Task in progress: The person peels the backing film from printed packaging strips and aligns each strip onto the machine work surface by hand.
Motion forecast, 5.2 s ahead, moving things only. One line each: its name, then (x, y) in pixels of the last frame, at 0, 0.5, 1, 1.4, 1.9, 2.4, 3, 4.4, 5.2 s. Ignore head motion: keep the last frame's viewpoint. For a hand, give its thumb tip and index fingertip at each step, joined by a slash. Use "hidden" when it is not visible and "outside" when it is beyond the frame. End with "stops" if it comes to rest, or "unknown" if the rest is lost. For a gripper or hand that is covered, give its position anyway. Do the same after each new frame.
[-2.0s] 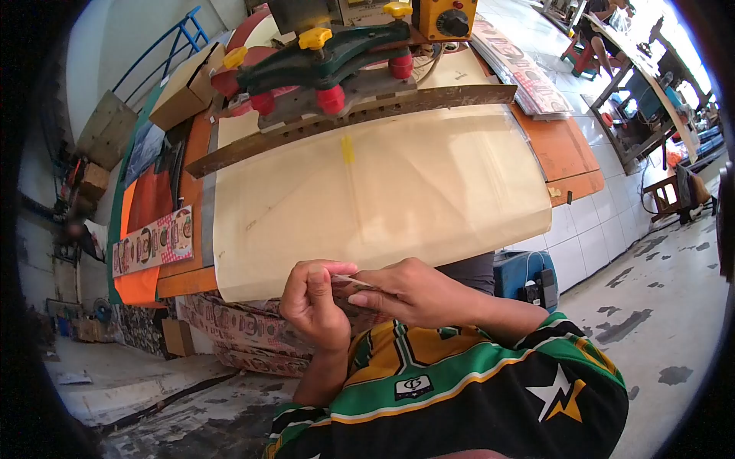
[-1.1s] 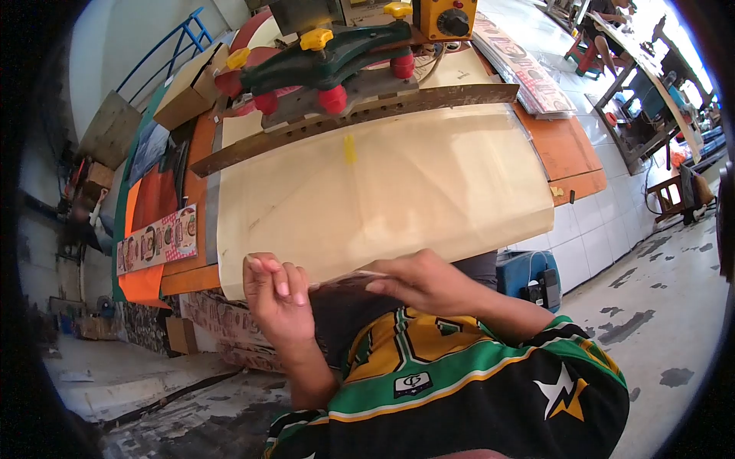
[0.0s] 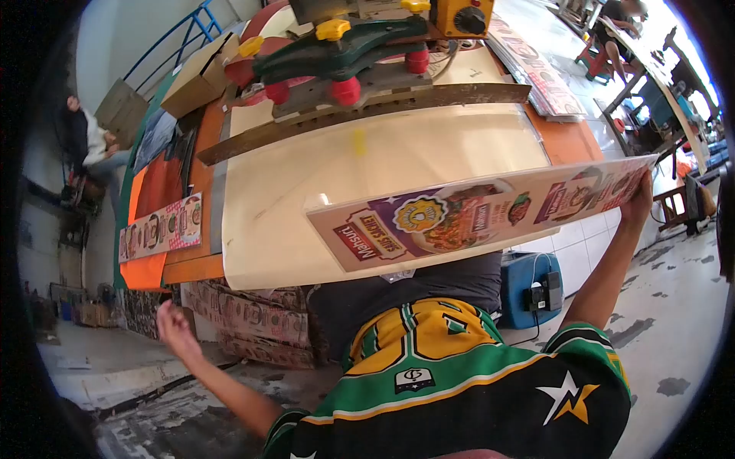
printed packaging strip: (488, 213) (456, 199) (438, 200) (410, 220) (421, 267) (407, 300) (405, 313) (254, 267) (158, 260)
left hand: (159, 312)/(164, 303) (283, 214)/(293, 209) (273, 207)/(285, 204) (211, 237)/(219, 231) (203, 283)/(213, 275) (166, 301)/(173, 281) (176, 299)/(175, 285) (243, 340)/(253, 315) (142, 275)/(143, 264)
right hand: (648, 177)/(641, 160) (610, 156)/(602, 143) (584, 161)/(573, 152) (591, 188)/(582, 167) (623, 211)/(617, 189) (608, 245)/(597, 228) (598, 304)/(578, 287) (499, 203)/(481, 184) (448, 204)/(438, 206)

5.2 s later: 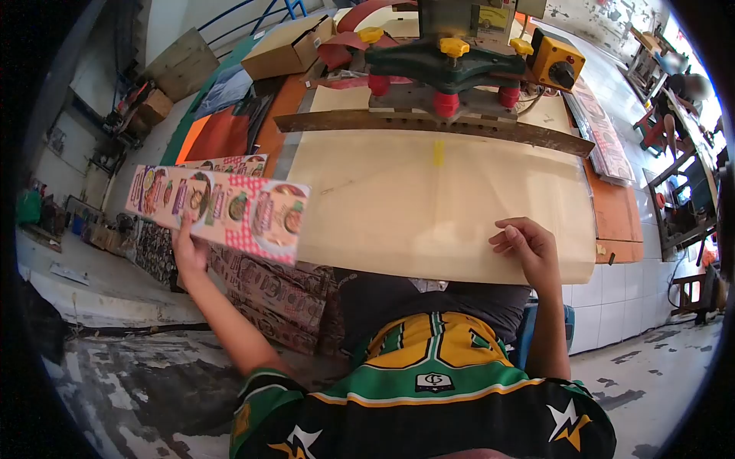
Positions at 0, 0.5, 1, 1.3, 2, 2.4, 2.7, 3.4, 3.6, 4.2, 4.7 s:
printed packaging strip: (204, 204) (212, 174) stops
left hand: (184, 213)/(186, 203) (217, 174)/(202, 165) (230, 176)/(216, 167) (232, 178)/(217, 169) (223, 178)/(210, 170) stops
right hand: (509, 229)/(498, 228) (507, 232)/(498, 231) (508, 235)/(498, 232) (508, 236)/(498, 234) (636, 186)/(637, 184) (632, 172)/(632, 179) (631, 171)/(634, 177) (635, 173)/(633, 179) (635, 173)/(636, 179) (634, 175)/(638, 178) (639, 166)/(636, 166)

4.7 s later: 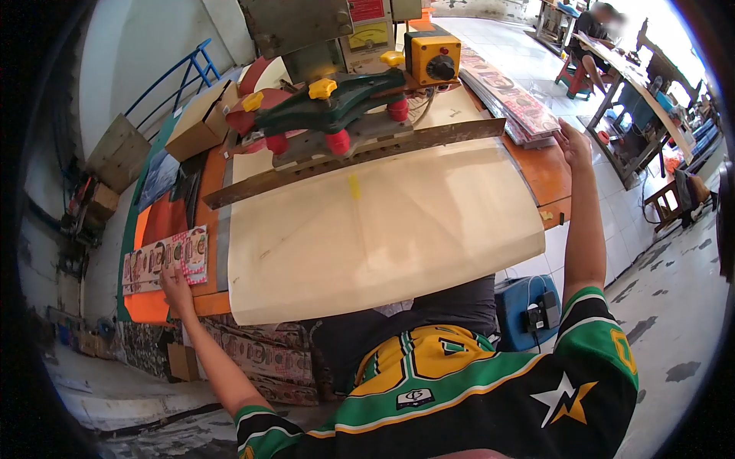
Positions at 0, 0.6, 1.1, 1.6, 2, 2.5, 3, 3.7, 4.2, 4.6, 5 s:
printed packaging strip: (508, 92) (511, 83) (544, 59) (579, 98) (436, 221) (380, 241) (382, 260) (379, 260) (379, 261) (369, 227) (369, 228)
right hand: (561, 119)/(559, 120) (540, 106)/(540, 101) (588, 128)/(593, 119) (617, 222)/(615, 204) (591, 196)/(583, 174) (544, 177)/(531, 157) (529, 188)/(509, 177) (531, 179)/(519, 184) (526, 183)/(513, 191) (523, 168)/(504, 170) (524, 169)/(508, 170)

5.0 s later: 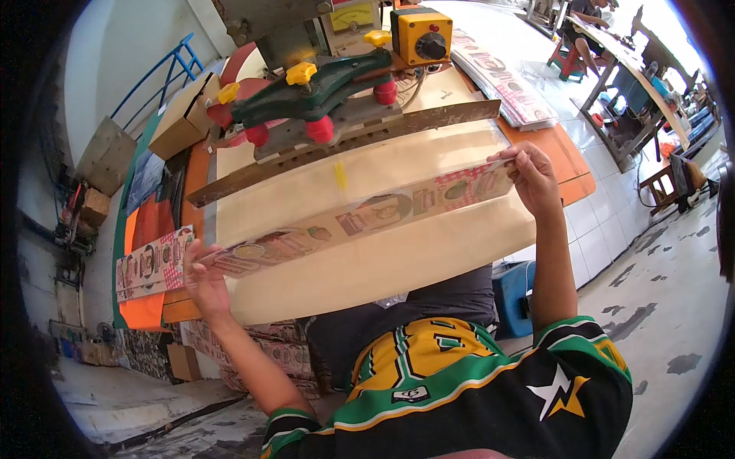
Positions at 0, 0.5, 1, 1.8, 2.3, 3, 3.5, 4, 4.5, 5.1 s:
printed packaging strip: (358, 220) (362, 223) (367, 236) (383, 270) (370, 233) (370, 219) (358, 187) (359, 181) (358, 180) (346, 186)
left hand: (191, 267)/(197, 248) (196, 269)/(200, 260) (185, 273)/(199, 258) (180, 284)/(191, 279) (179, 277)/(193, 256) (236, 267)/(235, 261) (232, 225)/(233, 213) (236, 217)/(236, 207) stops
right hand: (523, 153)/(505, 154) (518, 168)/(510, 166) (532, 159)/(516, 156) (556, 169)/(540, 176) (538, 168)/(526, 170) (509, 190)/(507, 183) (480, 154)/(477, 147) (478, 144)/(477, 139) stops

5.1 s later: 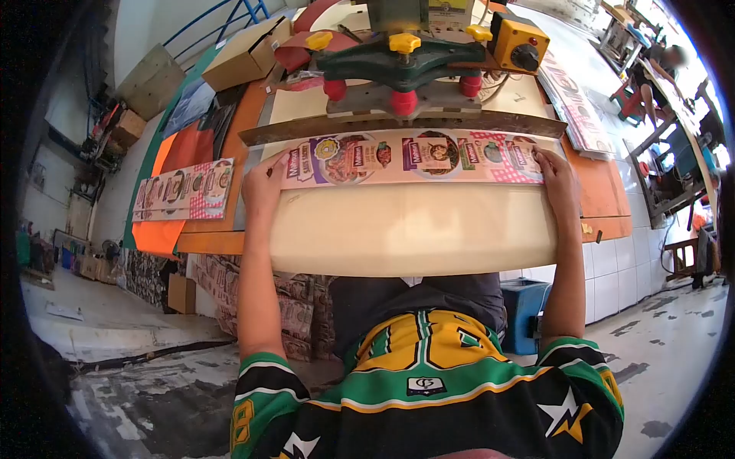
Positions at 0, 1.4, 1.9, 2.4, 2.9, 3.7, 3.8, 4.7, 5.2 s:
printed packaging strip: (411, 157) (425, 156) stops
left hand: (285, 156)/(284, 150) (284, 159)/(285, 153) (280, 185)/(284, 174) (281, 185)/(283, 175) (282, 186)/(284, 173) (282, 185)/(284, 172) (282, 185)/(284, 173) (283, 183)/(283, 171) (293, 159)/(292, 146)
right hand: (539, 154)/(538, 149) (542, 157)/(540, 153) (549, 170)/(544, 161) (550, 171)/(546, 162) (550, 170)/(546, 161) (550, 170)/(546, 161) (550, 170)/(546, 161) (549, 171)/(546, 161) (540, 153)/(538, 144)

